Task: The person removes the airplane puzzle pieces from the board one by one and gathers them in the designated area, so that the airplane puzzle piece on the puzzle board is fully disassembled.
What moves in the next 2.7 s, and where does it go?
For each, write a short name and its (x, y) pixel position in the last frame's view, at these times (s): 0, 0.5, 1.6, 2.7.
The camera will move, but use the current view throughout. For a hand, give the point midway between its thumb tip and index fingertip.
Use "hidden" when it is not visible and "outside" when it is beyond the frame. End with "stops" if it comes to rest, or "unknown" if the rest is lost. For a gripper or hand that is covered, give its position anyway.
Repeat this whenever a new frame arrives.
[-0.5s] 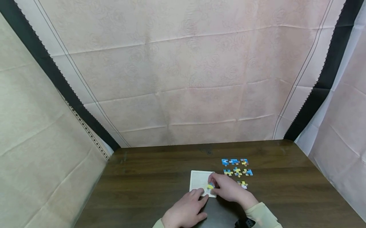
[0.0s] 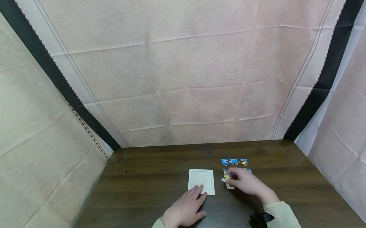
yellow, blue and white puzzle piece: (226, 177) (252, 179) (252, 184) hidden
right hand: (224, 180) (250, 178) (252, 184) unknown

